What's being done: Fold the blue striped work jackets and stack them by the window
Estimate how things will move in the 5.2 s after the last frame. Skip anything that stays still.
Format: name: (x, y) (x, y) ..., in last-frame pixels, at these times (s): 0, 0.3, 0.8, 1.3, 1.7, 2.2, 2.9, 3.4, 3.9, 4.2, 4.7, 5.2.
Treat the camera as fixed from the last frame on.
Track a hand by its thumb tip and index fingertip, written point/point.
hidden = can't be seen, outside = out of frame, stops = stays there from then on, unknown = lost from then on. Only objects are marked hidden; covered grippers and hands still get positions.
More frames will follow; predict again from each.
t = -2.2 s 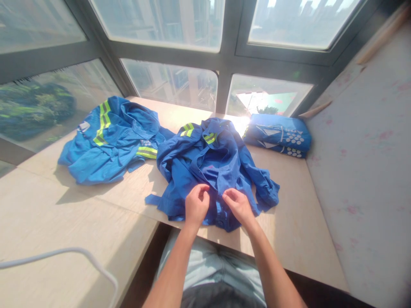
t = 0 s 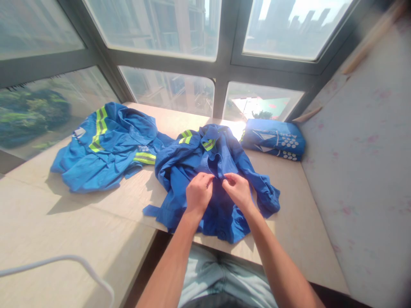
right hand: (224, 182)/(220, 178) (221, 184)/(215, 180) (217, 185)/(213, 179) (215, 187)/(210, 177) (217, 181)/(214, 182) (218, 178)/(214, 179) (220, 180)/(217, 180) (217, 178)/(214, 180) stops

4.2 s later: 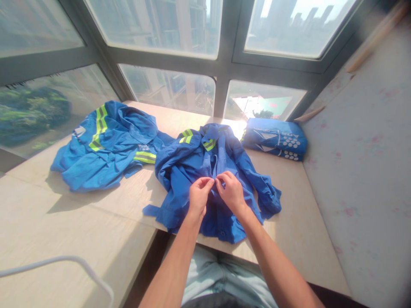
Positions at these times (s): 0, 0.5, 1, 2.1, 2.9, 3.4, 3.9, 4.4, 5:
dark blue work jacket with yellow stripes: (214, 180) (213, 180) (214, 180) (214, 180) (216, 196) (218, 197) (217, 194) stops
left hand: (215, 179)/(212, 181) (214, 179)/(210, 180) (214, 180)/(211, 180) (215, 183)/(215, 183) (212, 179)/(214, 176) (214, 175)/(216, 173) (205, 163)/(208, 160) (200, 159)/(203, 157) (211, 165)/(212, 166)
right hand: (217, 179)/(215, 181) (215, 180)/(214, 182) (216, 178)/(216, 181) (216, 180)/(214, 181) (223, 174)/(220, 174) (228, 172)/(228, 175) (226, 151)/(228, 157) (229, 156)/(231, 149) (216, 163)/(214, 157)

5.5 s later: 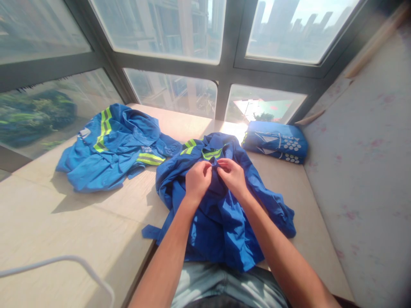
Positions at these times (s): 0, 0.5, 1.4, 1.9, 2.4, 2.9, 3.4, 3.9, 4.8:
left hand: (210, 168)/(212, 168) (212, 171)/(215, 170) (206, 173)/(210, 170) (211, 173)/(215, 171) (213, 173)/(217, 171) (211, 173)/(215, 172) (212, 172)/(217, 171) (217, 174)/(216, 174) (212, 175)/(215, 173)
right hand: (219, 168)/(216, 163) (220, 169)/(218, 163) (227, 165)/(227, 159) (221, 171)/(216, 165) (220, 173)/(212, 168) (221, 171)/(215, 168) (220, 172)/(215, 170) (220, 174)/(214, 174) (218, 173)/(215, 176)

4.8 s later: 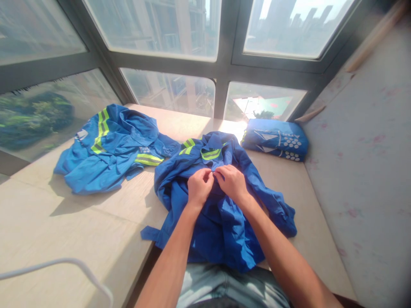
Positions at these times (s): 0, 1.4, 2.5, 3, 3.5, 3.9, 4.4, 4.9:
dark blue work jacket with yellow stripes: (217, 200) (215, 198) (216, 199) (217, 201) (217, 206) (218, 217) (218, 212) (221, 207)
left hand: (211, 174)/(214, 173) (211, 171)/(211, 171) (212, 172)/(212, 170) (213, 175)/(215, 176) (211, 190)/(215, 188) (210, 191)/(211, 193) (210, 171)/(210, 170) (222, 167)/(226, 153)
right hand: (216, 172)/(214, 175) (213, 170)/(213, 171) (214, 168)/(215, 171) (214, 169)/(215, 173) (220, 188)/(219, 186) (221, 187)/(225, 193) (227, 167)/(228, 174) (237, 157)/(236, 156)

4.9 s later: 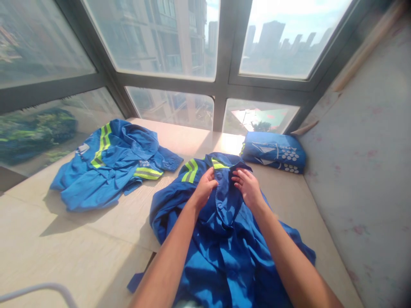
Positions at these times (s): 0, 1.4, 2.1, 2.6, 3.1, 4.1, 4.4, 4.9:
dark blue work jacket with yellow stripes: (222, 225) (219, 232) stops
left hand: (222, 182)/(225, 167) (200, 186)/(205, 183) (213, 195)/(212, 198) (212, 204)/(214, 207) (210, 202)/(214, 203) (216, 198)/(216, 198) (212, 195)/(213, 196) (213, 192)/(215, 193)
right hand: (237, 171)/(236, 170) (232, 183)/(232, 189) (222, 189)/(221, 188) (214, 189)/(217, 184) (222, 186)/(220, 185) (221, 191)/(220, 192) stops

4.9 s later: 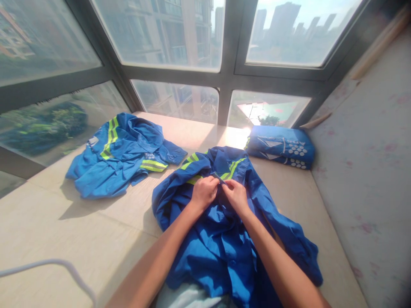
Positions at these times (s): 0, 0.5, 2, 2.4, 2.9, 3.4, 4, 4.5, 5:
dark blue work jacket with yellow stripes: (220, 223) (220, 223) (219, 225) (218, 225) (219, 225) (218, 221) (209, 211) (211, 217) (212, 223)
left hand: (216, 185)/(217, 187) (218, 187)/(220, 186) (214, 184)/(216, 185) (215, 184)/(217, 185) (213, 184)/(216, 185) (208, 164)/(207, 159) (169, 152)/(170, 154) (199, 163)/(198, 163) (192, 180)/(192, 179)
right hand: (223, 185)/(220, 185) (223, 185)/(220, 184) (219, 187)/(216, 185) (219, 183)/(217, 185) (219, 179)/(218, 186) (227, 164)/(225, 164) (243, 143)/(239, 140) (224, 160)/(220, 160) (234, 181)/(227, 182)

